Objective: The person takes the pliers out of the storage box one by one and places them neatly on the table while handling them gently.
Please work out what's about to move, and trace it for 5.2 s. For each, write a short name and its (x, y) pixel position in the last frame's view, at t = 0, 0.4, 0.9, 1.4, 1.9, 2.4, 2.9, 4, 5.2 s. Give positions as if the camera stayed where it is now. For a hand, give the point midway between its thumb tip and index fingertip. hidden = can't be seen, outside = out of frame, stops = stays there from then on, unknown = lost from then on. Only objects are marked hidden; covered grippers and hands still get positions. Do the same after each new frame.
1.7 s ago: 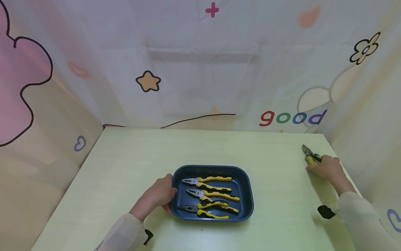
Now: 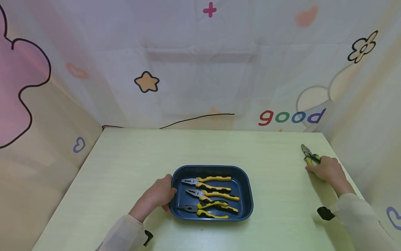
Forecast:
right hand: (309, 164) (309, 164) (309, 165) (309, 166) (309, 165) (308, 166) (308, 167) (300, 155) (274, 154)

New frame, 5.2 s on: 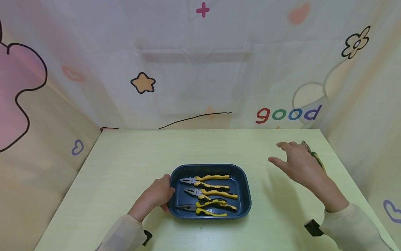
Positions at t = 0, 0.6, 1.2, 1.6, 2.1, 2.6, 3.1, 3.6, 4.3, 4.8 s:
right hand: (271, 151) (256, 158) (241, 165) (234, 170) (229, 173) (224, 176) (221, 178) stops

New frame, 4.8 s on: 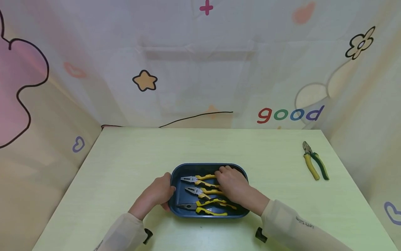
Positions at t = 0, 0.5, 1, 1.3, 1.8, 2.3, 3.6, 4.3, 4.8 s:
right hand: (219, 178) (219, 180) (219, 181) (219, 180) (221, 183) (220, 183) (213, 178) (210, 180) (207, 179)

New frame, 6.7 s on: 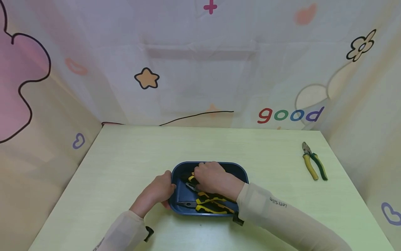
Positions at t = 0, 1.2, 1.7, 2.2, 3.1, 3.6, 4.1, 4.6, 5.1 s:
yellow and black combination pliers: (202, 178) (206, 179) (209, 177) (210, 176) (211, 175) (212, 174) (214, 172) (217, 171) (218, 170)
right hand: (201, 179) (208, 180) (211, 178) (212, 178) (214, 178) (215, 177) (217, 174) (219, 173) (221, 172)

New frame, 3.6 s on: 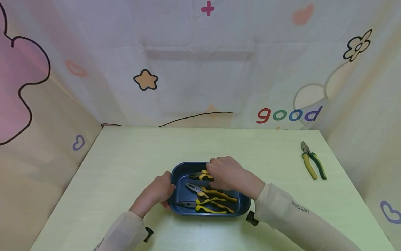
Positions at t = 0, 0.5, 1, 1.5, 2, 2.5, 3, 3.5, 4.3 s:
yellow and black combination pliers: (211, 174) (214, 172) (216, 171) (217, 170) (221, 168) (225, 166) (229, 164) (236, 161) (249, 157)
right hand: (214, 177) (216, 174) (218, 173) (220, 172) (223, 171) (226, 170) (230, 167) (236, 164) (248, 161)

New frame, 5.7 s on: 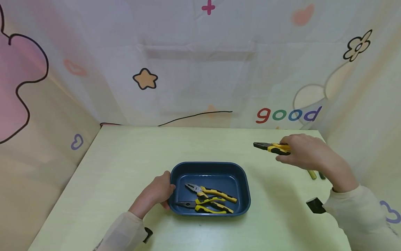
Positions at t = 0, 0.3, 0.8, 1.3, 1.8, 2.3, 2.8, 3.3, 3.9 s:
yellow and black combination pliers: (281, 149) (287, 147) (294, 143) (295, 143) (298, 142) (298, 143) (298, 144) (295, 146) (294, 151)
right hand: (275, 153) (280, 150) (287, 147) (289, 147) (292, 144) (292, 146) (293, 148) (289, 149) (289, 150)

